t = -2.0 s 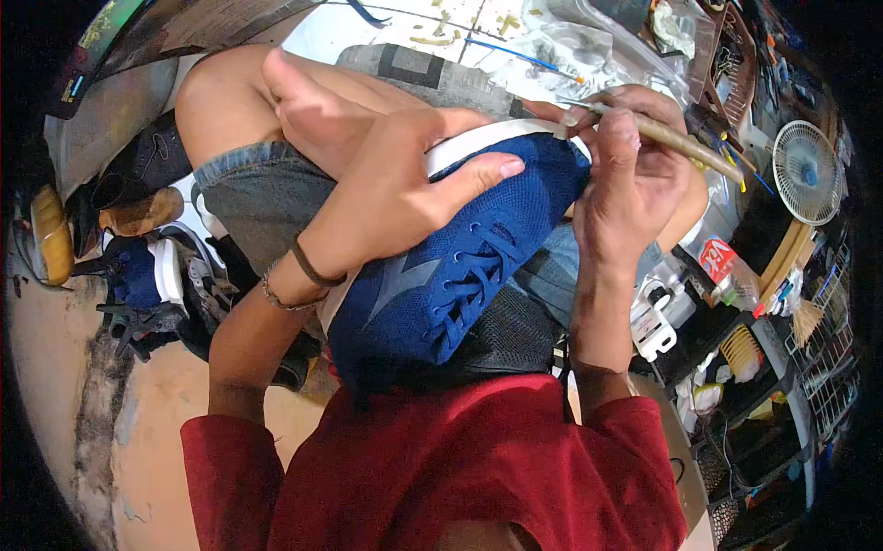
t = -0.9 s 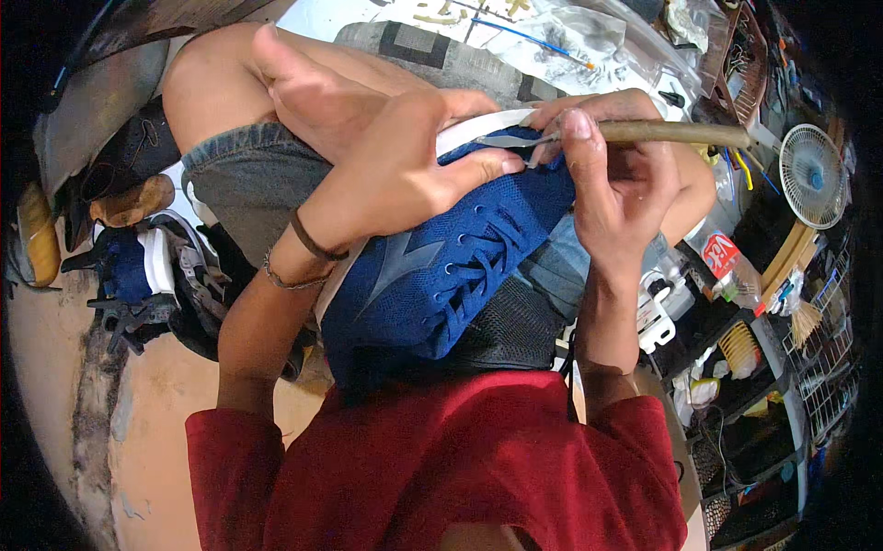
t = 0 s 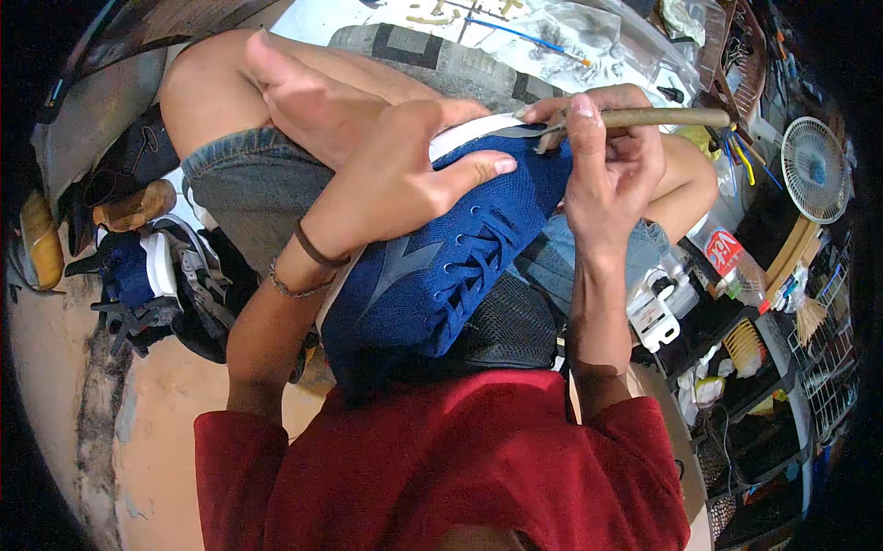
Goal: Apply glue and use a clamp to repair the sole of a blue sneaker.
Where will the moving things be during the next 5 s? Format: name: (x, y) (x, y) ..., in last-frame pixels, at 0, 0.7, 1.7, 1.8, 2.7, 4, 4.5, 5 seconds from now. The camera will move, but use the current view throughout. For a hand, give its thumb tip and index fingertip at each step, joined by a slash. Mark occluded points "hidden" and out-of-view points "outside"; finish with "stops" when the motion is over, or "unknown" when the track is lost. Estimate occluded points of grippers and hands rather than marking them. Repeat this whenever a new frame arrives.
blue sneaker with white sole: (441, 255) (431, 264) (430, 265) (421, 258) stops
wooden-handled palette knife: (607, 118) (578, 118) (575, 117) (565, 109) (564, 117) (541, 111) (553, 113) (544, 113)
left hand: (504, 167)/(495, 143) (495, 174)/(484, 144) (488, 171)/(479, 141) (491, 171)/(479, 139) (489, 170)/(480, 135) (480, 169)/(471, 151) (487, 170)/(479, 148) (478, 171)/(475, 146)
right hand: (574, 99)/(572, 102) (552, 106)/(544, 107) (537, 102)/(535, 105) (541, 102)/(538, 105) (532, 110)/(527, 113) (497, 117)/(493, 123) (516, 108)/(512, 112) (505, 114)/(500, 119)

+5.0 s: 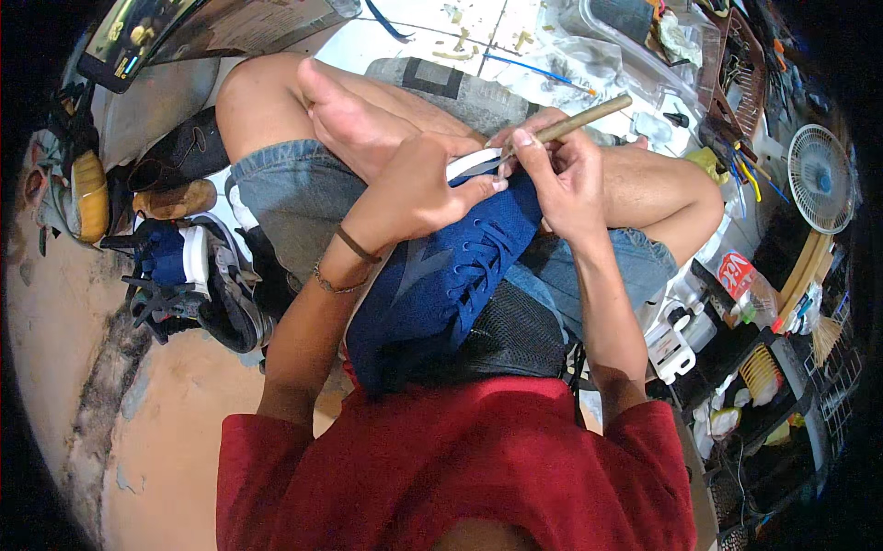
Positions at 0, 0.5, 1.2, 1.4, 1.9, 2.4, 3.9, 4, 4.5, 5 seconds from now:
blue sneaker with white sole: (441, 267) (443, 268) (443, 268) (443, 269) (443, 270) (447, 268) (469, 208) (468, 211) (466, 211) (446, 247)
wooden-handled palette knife: (546, 134) (563, 133) (555, 127) (554, 128) (557, 138) (611, 121) outside outside outside outside
left hand: (491, 189)/(489, 167) (502, 187)/(495, 166) (501, 188)/(493, 158) (499, 186)/(492, 157) (503, 188)/(499, 160) (506, 186)/(501, 165) (464, 131)/(465, 157) (459, 132)/(459, 151) (472, 123)/(474, 125) (493, 163)/(503, 143)
right hand: (512, 135)/(509, 140) (533, 126)/(534, 137) (535, 114)/(531, 123) (527, 120)/(524, 129) (527, 132)/(521, 142) (601, 107)/(591, 114) outside outside outside outside

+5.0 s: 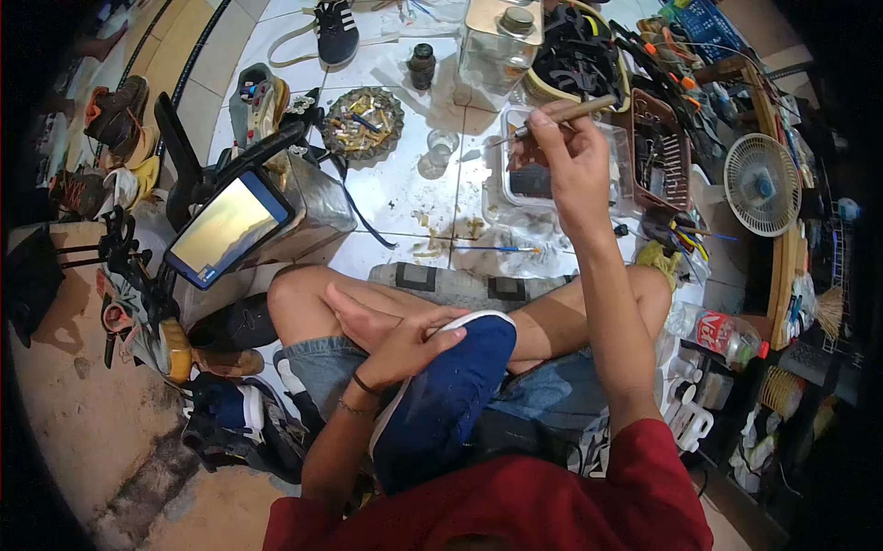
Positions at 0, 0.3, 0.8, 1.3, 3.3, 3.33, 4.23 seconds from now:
wooden-handled palette knife: (541, 124) (560, 194) (527, 301) (521, 294) (529, 303) stops
left hand: (463, 334)/(471, 315) (470, 321)/(468, 315) (477, 339)/(464, 325) (477, 336)/(466, 324) (482, 347)/(468, 331) stops
right hand: (532, 115)/(528, 117) (581, 182)/(559, 170) (510, 301)/(511, 300) (500, 295)/(502, 294) (511, 300)/(513, 302) (511, 300)/(513, 302) (519, 299)/(517, 306)

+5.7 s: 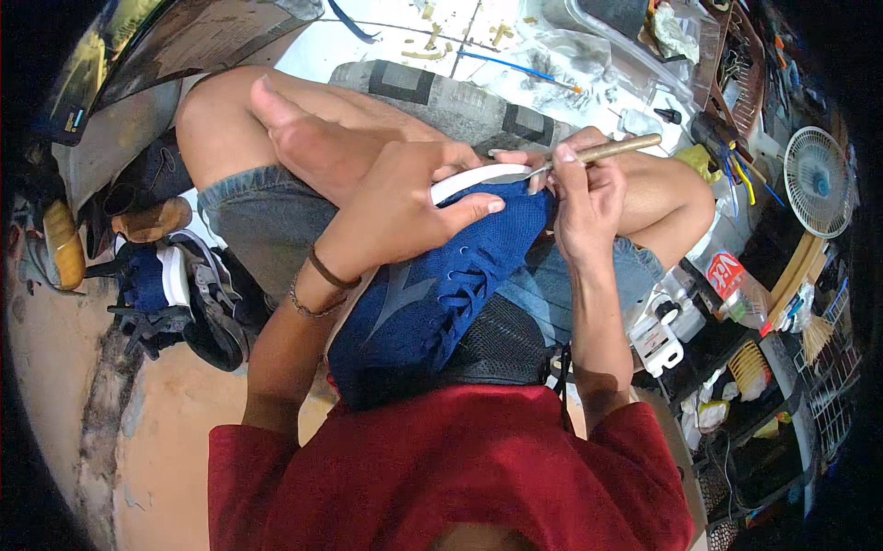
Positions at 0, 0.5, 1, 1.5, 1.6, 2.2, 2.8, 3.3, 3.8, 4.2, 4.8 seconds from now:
blue sneaker with white sole: (436, 285) (434, 287) (437, 271) (434, 236) (437, 232) (436, 230) (428, 254) (442, 248) stops
wooden-handled palette knife: (571, 158) (563, 160) (677, 123) outside outside hidden outside (575, 4) (609, 160) (589, 151) (602, 162)
left hand: (490, 208)/(476, 177) (491, 207)/(475, 176) (495, 199)/(476, 177) (457, 129)/(477, 135) (453, 96)/(467, 119) (471, 97)/(468, 119) (508, 160)/(502, 143) (512, 165)/(503, 158) (498, 176)/(486, 154) (499, 179)/(485, 156) (506, 179)/(491, 154)
right hand: (556, 147)/(559, 152) (537, 150)/(536, 158) (649, 99)/(645, 96) outside outside unknown

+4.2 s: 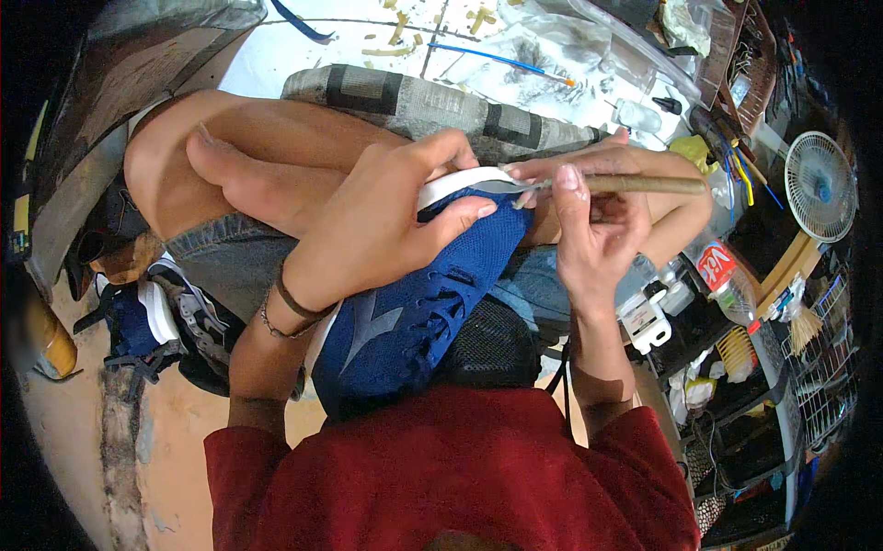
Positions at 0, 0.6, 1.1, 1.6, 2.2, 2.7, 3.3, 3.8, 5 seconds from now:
wooden-handled palette knife: (586, 183) (599, 185) (573, 162) (592, 173) (579, 163) (583, 176) (587, 172) (566, 161) (599, 183)
right hand: (560, 173)/(565, 170) (582, 162)/(585, 164) (538, 150)/(543, 152) (579, 151)/(570, 166) (534, 153)/(540, 157) (565, 157)/(564, 169) (563, 153)/(562, 160) (526, 155)/(531, 155) (572, 163)/(573, 170)

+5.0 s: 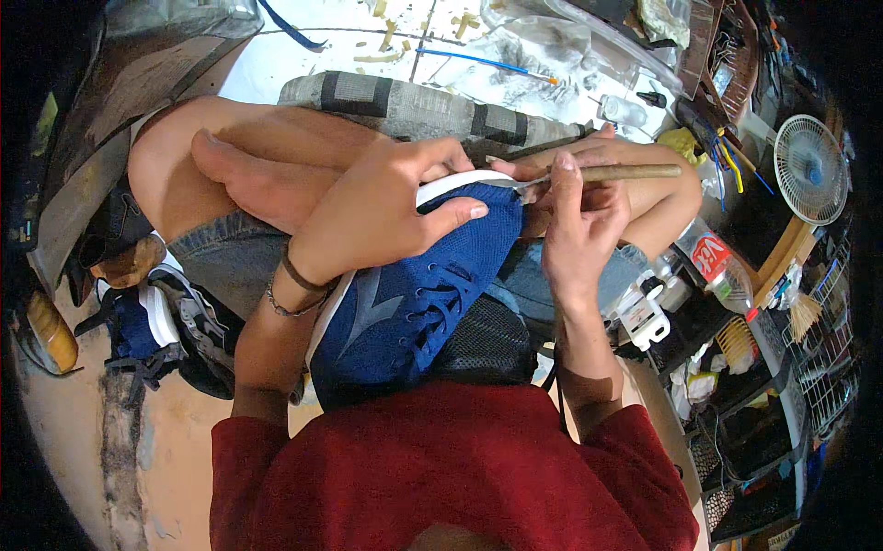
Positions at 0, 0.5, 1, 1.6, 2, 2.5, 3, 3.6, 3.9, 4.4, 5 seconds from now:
blue sneaker with white sole: (417, 292) (403, 283) (403, 270) (402, 274) (408, 277) (403, 349) (414, 468) (433, 487) (439, 491) (447, 499) (442, 490)
wooden-handled palette knife: (582, 174) outside outside hidden outside (742, 162) (586, 507) (556, 521) (580, 511) (567, 515) (577, 502)
left hand: (478, 210)/(466, 181) (474, 181)/(460, 181) (424, 107)/(435, 136) (406, 94)/(426, 125) (485, 174)/(495, 144) (487, 268)/(462, 229) (468, 445)/(447, 429) (477, 466)/(451, 466) (477, 471)/(467, 473) (489, 478)/(477, 485) (492, 472)/(472, 466)
right hand: (556, 156)/(557, 162) outside outside unknown

